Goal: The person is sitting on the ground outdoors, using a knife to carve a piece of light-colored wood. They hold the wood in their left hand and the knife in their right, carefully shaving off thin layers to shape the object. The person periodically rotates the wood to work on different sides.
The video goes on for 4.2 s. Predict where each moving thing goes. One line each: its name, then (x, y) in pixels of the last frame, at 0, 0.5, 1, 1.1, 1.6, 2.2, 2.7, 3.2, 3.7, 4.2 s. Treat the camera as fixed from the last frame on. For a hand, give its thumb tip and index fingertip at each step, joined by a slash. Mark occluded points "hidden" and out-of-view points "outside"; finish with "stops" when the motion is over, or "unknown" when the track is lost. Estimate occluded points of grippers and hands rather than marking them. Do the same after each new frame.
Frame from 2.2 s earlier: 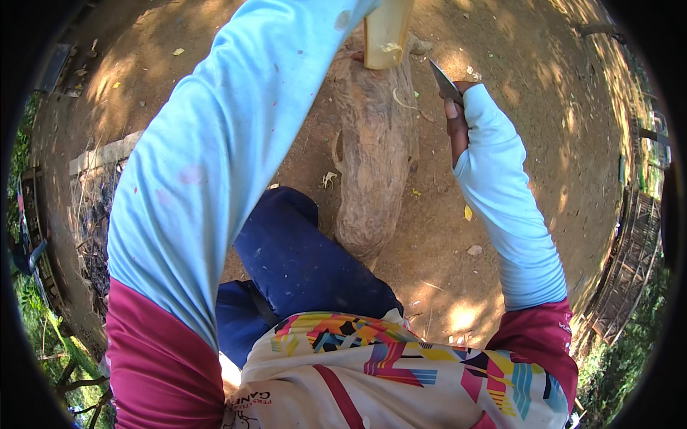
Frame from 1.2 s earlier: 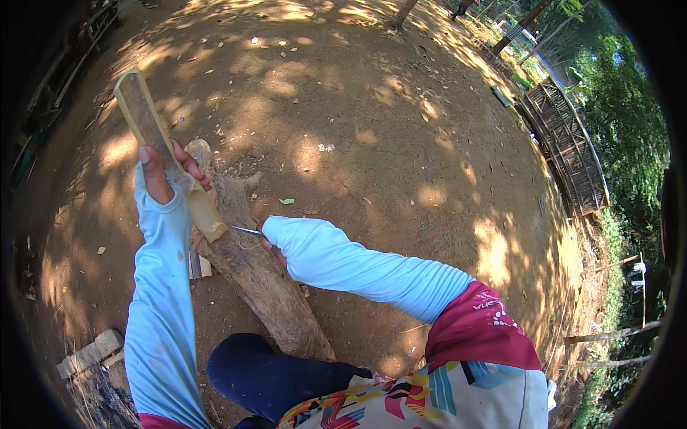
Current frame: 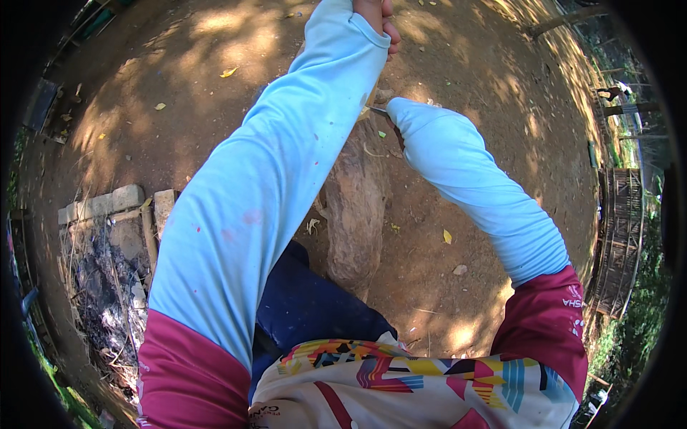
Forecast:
carved light-colored bamboo scoop: (368, 101) (377, 36) (366, 34) (365, 35) (359, 32) (352, 29) (372, 34) (364, 38) (370, 94) (366, 89)
knife with dark handle: (384, 113) (378, 114) (370, 113) (368, 111) (368, 115) (355, 141) (387, 175) (399, 169) (393, 95) (399, 70)
left hand: outside/(387, 11) outside/(377, 18) outside/(366, 17) outside/(363, 15) unknown
right hand: (411, 129)/(408, 123) (404, 138)/(400, 139) (399, 142)/(392, 130) (397, 141)/(390, 131) (397, 139)/(390, 128) (379, 169)/(375, 161) (387, 203)/(390, 183) (411, 183)/(405, 175) (423, 120)/(417, 113) (431, 96)/(427, 93)

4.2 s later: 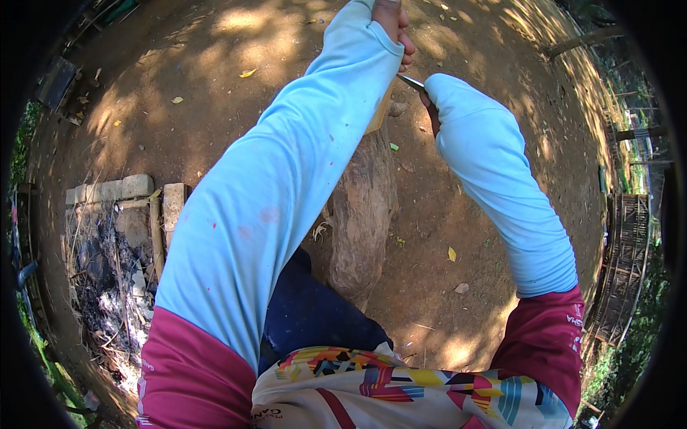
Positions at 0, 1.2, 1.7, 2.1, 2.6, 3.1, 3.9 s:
carved light-colored bamboo scoop: (384, 102) (384, 106) (396, 55) (382, 45) (380, 46) (376, 45) (372, 47)
knife with dark handle: (418, 86) (408, 94) (391, 132) (389, 124) (385, 130) (385, 140) (385, 151)
left hand: outside/(402, 20) outside/(399, 21) outside/(390, 20) outside/(385, 27) outside/(384, 27) outside/(380, 19) outside/(373, 17)
right hand: (446, 114)/(443, 111) (423, 122)/(428, 129) (417, 150)/(418, 156) (417, 152)/(413, 153) (414, 139)/(409, 154) (418, 172)/(414, 164) (412, 171)/(411, 174)

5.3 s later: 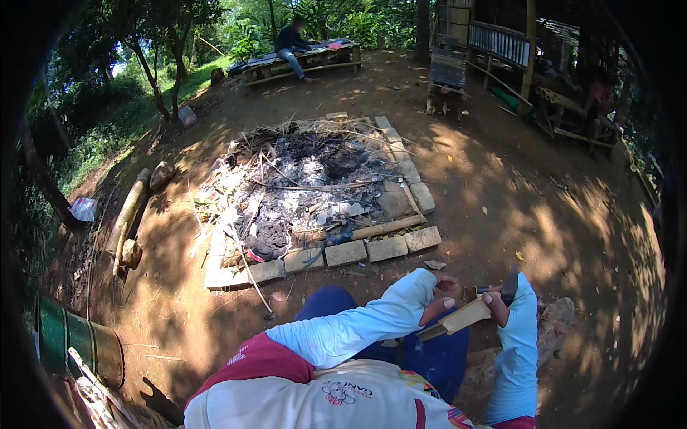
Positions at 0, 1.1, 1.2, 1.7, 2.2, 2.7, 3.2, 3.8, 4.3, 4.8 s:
carved light-colored bamboo scoop: (451, 323) (424, 277) (421, 277) (412, 275) (412, 280) (422, 280) (410, 284) (421, 289) (515, 292) (482, 300)
knife with dark handle: (509, 287) (475, 234) (469, 237) (462, 250) (462, 268) (473, 276) (459, 271) (451, 285) (517, 324) (515, 312)
left hand: (452, 301)/(448, 284) (426, 263)/(435, 252) (422, 269)/(432, 254) (405, 272)/(422, 247) (407, 272)/(422, 265) (430, 289)/(432, 262) (425, 292)/(425, 266) (431, 308)/(429, 289) (520, 312)/(521, 310) (468, 261)/(490, 290)
right hand: (485, 294)/(497, 285) (462, 230)/(455, 227) (457, 241)/(453, 225) (451, 260)/(452, 231) (455, 280)/(461, 253) (465, 282)/(472, 265) (455, 288)/(460, 270) (450, 296)/(459, 286) (507, 342)/(523, 331) (508, 324)/(514, 309)

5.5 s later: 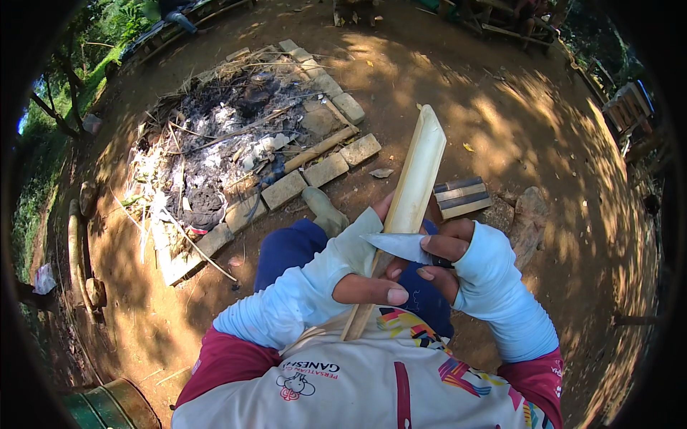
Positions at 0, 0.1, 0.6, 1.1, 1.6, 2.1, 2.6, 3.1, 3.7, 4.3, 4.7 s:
carved light-colored bamboo scoop: (401, 223) (399, 222) (396, 217) (374, 207) (376, 212) (376, 212) (366, 218) (367, 226) (371, 223) (372, 227) (372, 229)
knife with dark handle: (413, 249) (408, 249) (400, 241) (388, 238) (394, 235) (392, 227) (384, 242) (380, 252) (383, 242) (385, 250) (383, 252)
left hand: (412, 294)/(413, 192) (412, 288)/(413, 193) (401, 251)/(404, 201) (388, 245)/(379, 207) (390, 240)/(384, 200) (385, 228)/(390, 218) (374, 254)/(363, 194) (377, 263)/(370, 200) (376, 253)/(376, 208) (376, 258)/(372, 205) (376, 259)/(375, 207)
right hand: (424, 271)/(426, 243) (419, 273)/(421, 245) (413, 265)/(413, 240) (404, 266)/(402, 243) (404, 254)/(400, 235) (402, 247)/(400, 227) (394, 262)/(393, 240) (390, 277)/(387, 250) (391, 265)/(390, 243) (391, 275)/(391, 249) (389, 276)/(389, 251)

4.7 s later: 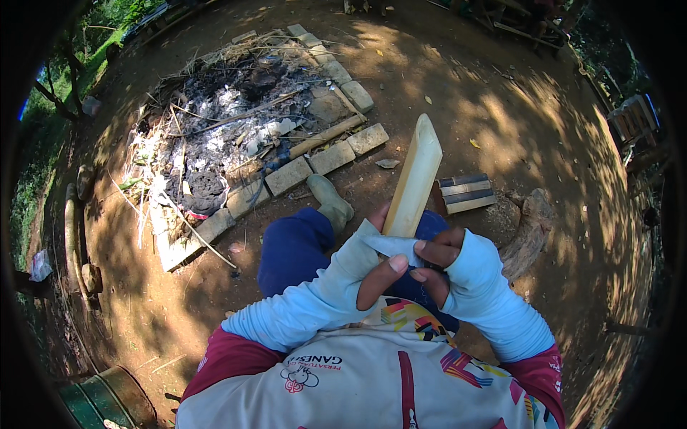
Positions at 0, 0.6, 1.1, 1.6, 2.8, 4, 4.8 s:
knife with dark handle: (409, 250) (410, 240) (413, 240) (409, 250) (417, 223) (403, 249) (437, 197)
left hand: (405, 258)/(401, 203) (409, 250)/(407, 209) (409, 248)/(399, 205) (413, 258)/(403, 199) (416, 243)/(404, 210) (430, 298)/(423, 221) (432, 302)/(403, 215)
right hand: (413, 274)/(416, 249) (416, 263)/(418, 241) (418, 265)/(421, 240) (412, 275)/(414, 249) (421, 244)/(425, 223) (407, 270)/(409, 246) (433, 223)/(444, 196)

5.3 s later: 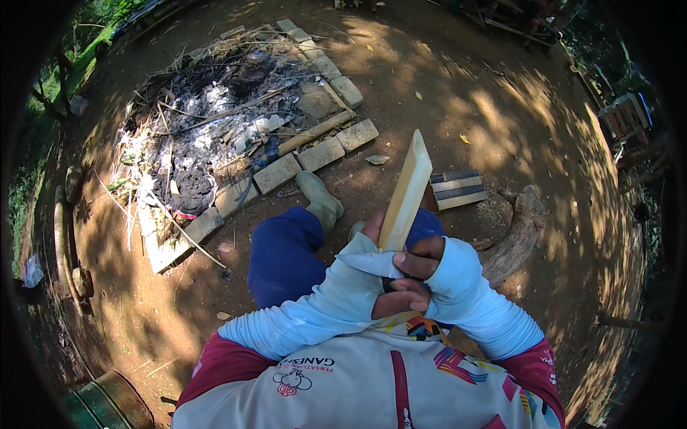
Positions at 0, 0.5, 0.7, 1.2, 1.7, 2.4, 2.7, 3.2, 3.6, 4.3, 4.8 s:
carved light-colored bamboo scoop: (394, 234) (401, 227) (399, 243) (404, 242) (382, 231) (384, 238) (373, 228) (362, 232) (360, 230) (360, 223) (364, 225)
knife with dark handle: (388, 265) (392, 251) (408, 230) (439, 167) (376, 259) (403, 203) (472, 151) (447, 191) (436, 213) (399, 258) (433, 234)
left hand: (421, 300)/(400, 208) (429, 309)/(410, 215) (428, 317)/(405, 223) (427, 318)/(404, 220) (404, 294)/(391, 222) (411, 296)/(390, 223) (359, 232)/(381, 220) (339, 225)/(372, 216) (343, 238)/(369, 216) (359, 250)/(358, 200) (368, 254)/(357, 200)
right hand: (395, 287)/(394, 260) (400, 274)/(401, 247) (411, 255)/(415, 226) (440, 195)/(449, 172) (398, 283)/(386, 249) (411, 225)/(417, 202) (479, 156)/(469, 147) (463, 188)/(445, 175) (454, 212)/(436, 196) (418, 255)/(396, 252) (442, 252)/(434, 234)

